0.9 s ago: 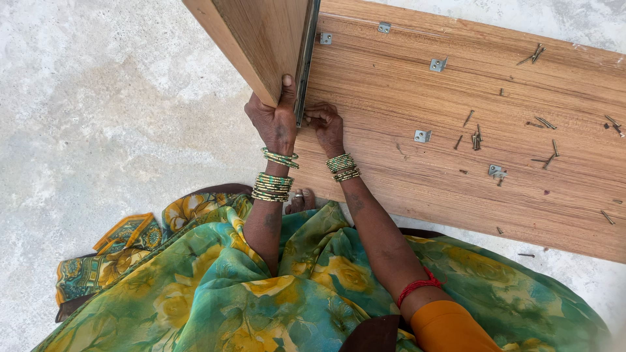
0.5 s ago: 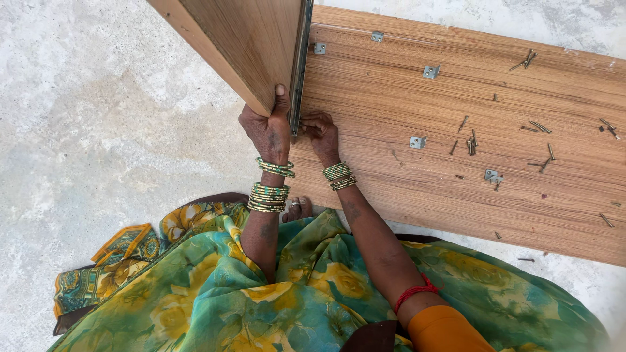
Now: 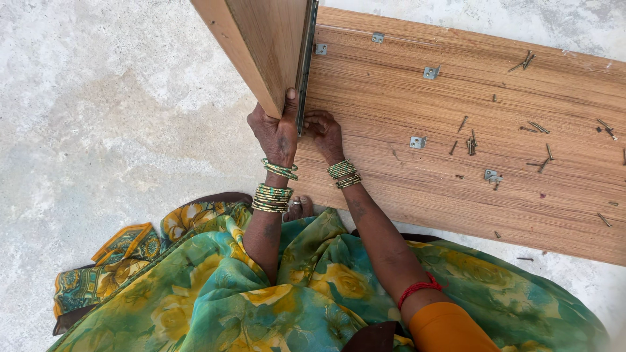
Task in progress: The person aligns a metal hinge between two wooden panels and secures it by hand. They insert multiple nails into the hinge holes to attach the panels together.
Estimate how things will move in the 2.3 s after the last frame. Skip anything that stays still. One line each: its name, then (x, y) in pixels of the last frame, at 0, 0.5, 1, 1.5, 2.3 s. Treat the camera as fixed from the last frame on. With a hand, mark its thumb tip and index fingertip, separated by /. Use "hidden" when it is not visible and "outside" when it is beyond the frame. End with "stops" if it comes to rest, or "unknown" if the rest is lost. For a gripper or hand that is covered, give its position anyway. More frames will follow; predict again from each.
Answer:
wooden panel with metal slide rail: (264, 47) (213, 28) (184, 50) (181, 52) (181, 45)
left hand: (292, 89)/(287, 97) (291, 93)/(289, 110) (296, 99)/(288, 98) (295, 103)/(285, 99) (289, 106)/(278, 105)
right hand: (308, 128)/(304, 120) (323, 30)/(325, 16) outside outside (318, 40)/(319, 41)

